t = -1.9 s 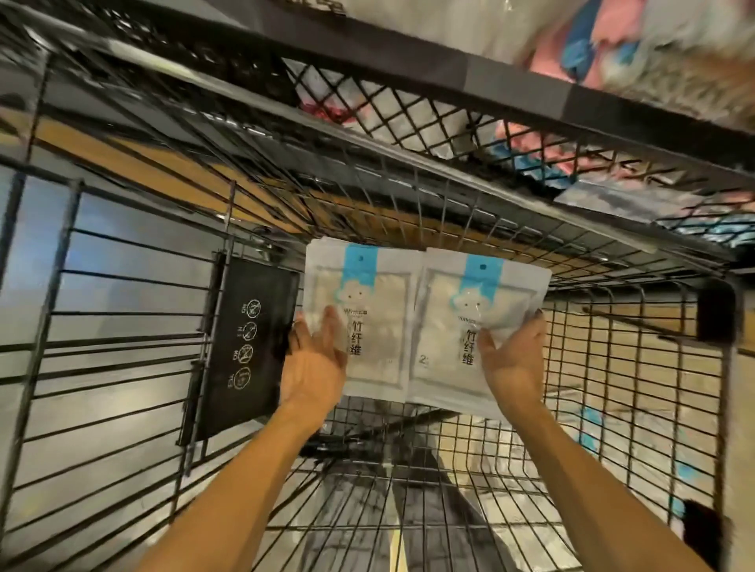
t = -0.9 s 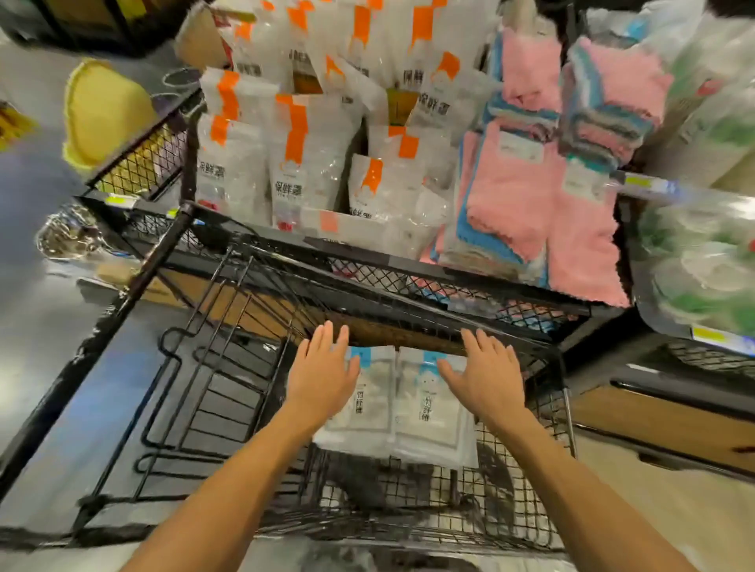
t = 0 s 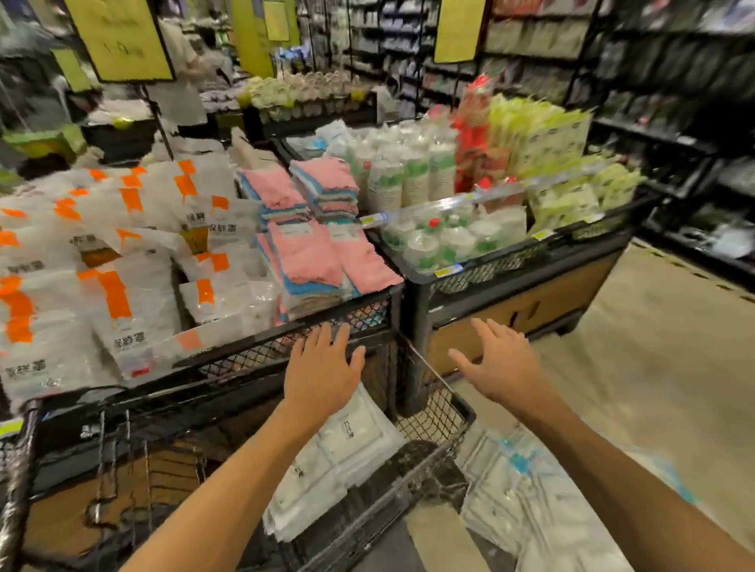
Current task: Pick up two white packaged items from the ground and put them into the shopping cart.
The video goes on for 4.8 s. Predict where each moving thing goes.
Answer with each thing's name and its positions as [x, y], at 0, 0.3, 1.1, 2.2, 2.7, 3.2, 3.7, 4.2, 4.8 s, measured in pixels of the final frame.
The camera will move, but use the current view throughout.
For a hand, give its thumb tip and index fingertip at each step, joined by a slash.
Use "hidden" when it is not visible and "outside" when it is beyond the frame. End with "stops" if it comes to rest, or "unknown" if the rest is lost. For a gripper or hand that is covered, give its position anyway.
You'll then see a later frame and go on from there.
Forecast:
white cloth packet with blue tab: hidden [571, 500] [571, 500] [571, 500] [571, 500] [571, 500] [571, 490] [567, 462] [594, 360]
white cloth packet with blue tab: hidden hidden [565, 529] [565, 529] [565, 529] [565, 529] [581, 526] [627, 518] [687, 400]
left hand: [361, 345]/[344, 321] [469, 335]/[453, 306] [706, 412]/[683, 386] [610, 452]/[605, 439] [568, 478]/[568, 463] [564, 485]/[558, 463] [557, 481]/[556, 476] [553, 457]/[554, 451] [582, 358]/[577, 354]
right hand: [451, 346]/[475, 317] [573, 360]/[605, 333] outside [698, 531]/[736, 553] [601, 531]/[631, 546] [570, 527]/[606, 554] [587, 537]/[597, 544] [639, 534]/[644, 530] [706, 412]/[705, 408]

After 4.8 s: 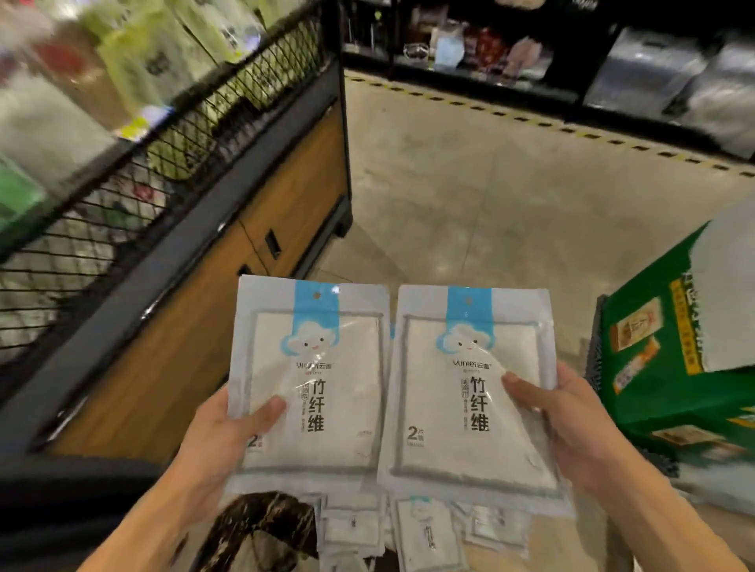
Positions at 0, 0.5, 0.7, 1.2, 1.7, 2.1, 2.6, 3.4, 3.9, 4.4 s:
white cloth packet with blue tab: [309, 387] hidden hidden hidden hidden hidden hidden outside outside outside
white cloth packet with blue tab: [474, 395] hidden hidden hidden hidden hidden hidden outside outside outside
right hand: [504, 382]/[498, 364] [417, 299]/[392, 215] unknown

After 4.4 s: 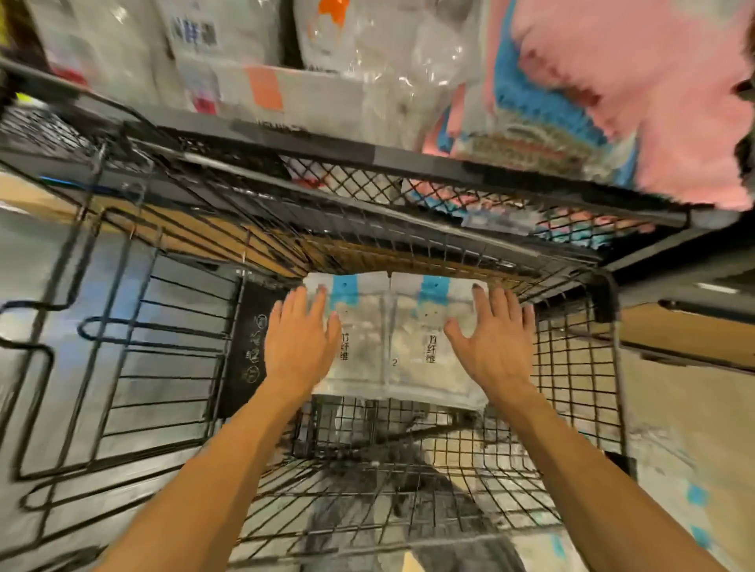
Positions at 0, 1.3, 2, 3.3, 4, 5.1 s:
white cloth packet with blue tab: hidden hidden [590, 486] [590, 486] [590, 486] [672, 511]
white cloth packet with blue tab: hidden hidden [601, 525] [601, 525] [601, 525] outside
left hand: [331, 314]/[315, 291] outside unknown

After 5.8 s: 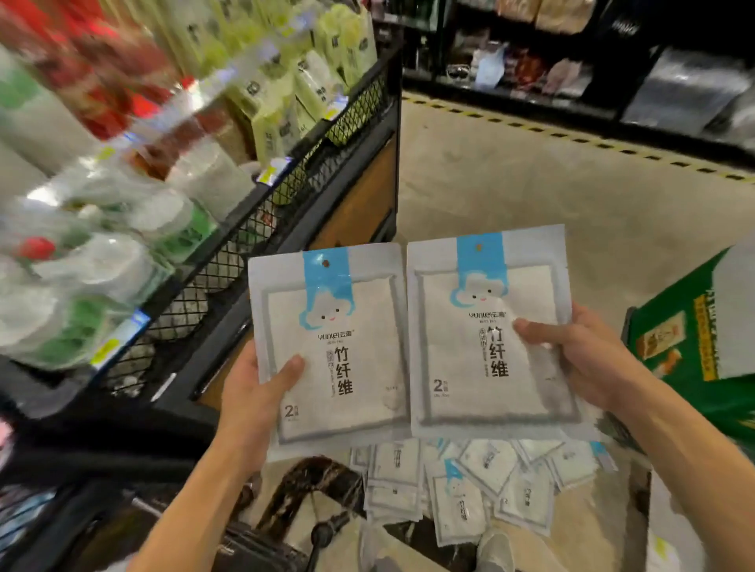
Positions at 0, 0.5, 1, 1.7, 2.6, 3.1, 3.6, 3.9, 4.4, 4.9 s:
white cloth packet with blue tab: [333, 350] [162, 516] hidden hidden outside outside outside outside stops
white cloth packet with blue tab: [493, 334] [491, 381] outside outside outside outside outside outside stops
left hand: [303, 363]/[292, 341] outside/[52, 513] unknown
right hand: [515, 331]/[507, 313] [522, 363]/[501, 316] outside/[393, 538] outside outside outside outside outside outside outside

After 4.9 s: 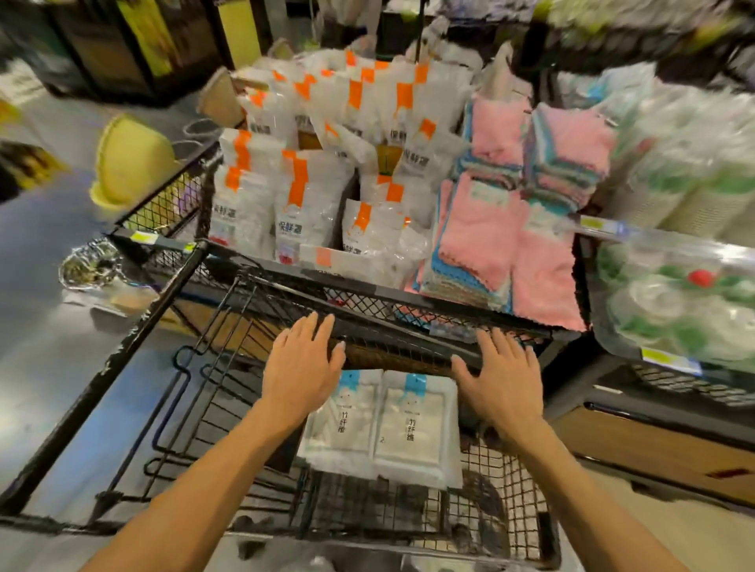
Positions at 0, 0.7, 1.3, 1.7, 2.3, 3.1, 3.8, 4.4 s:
left hand: [341, 342]/[327, 313] [429, 447]/[435, 390] outside outside outside outside outside outside
right hand: [454, 353]/[481, 326] [613, 566]/[690, 553] outside unknown

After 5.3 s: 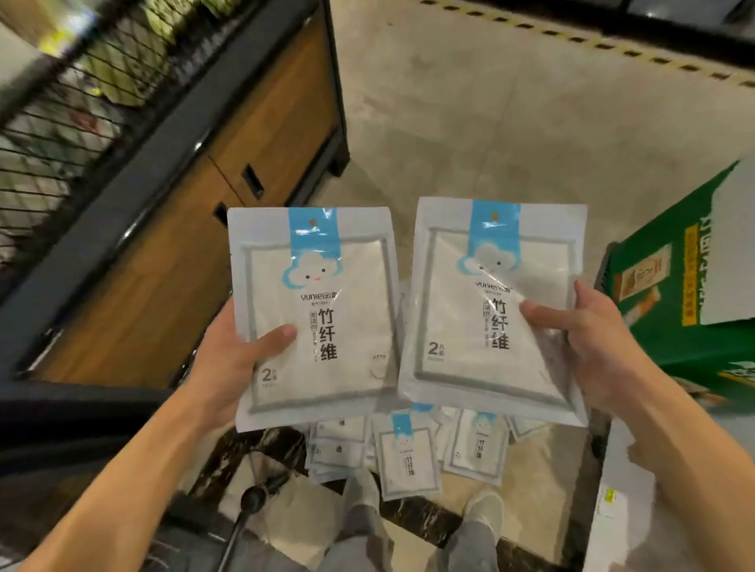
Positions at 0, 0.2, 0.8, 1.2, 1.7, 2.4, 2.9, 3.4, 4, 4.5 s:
white cloth packet with blue tab: [315, 316] [136, 318] hidden hidden hidden hidden outside outside outside outside
white cloth packet with blue tab: [495, 309] [442, 273] hidden hidden hidden outside outside outside outside outside
left hand: [305, 334]/[285, 296] [84, 366]/[80, 288] unknown
right hand: [520, 313]/[523, 288] [486, 276]/[493, 228] unknown

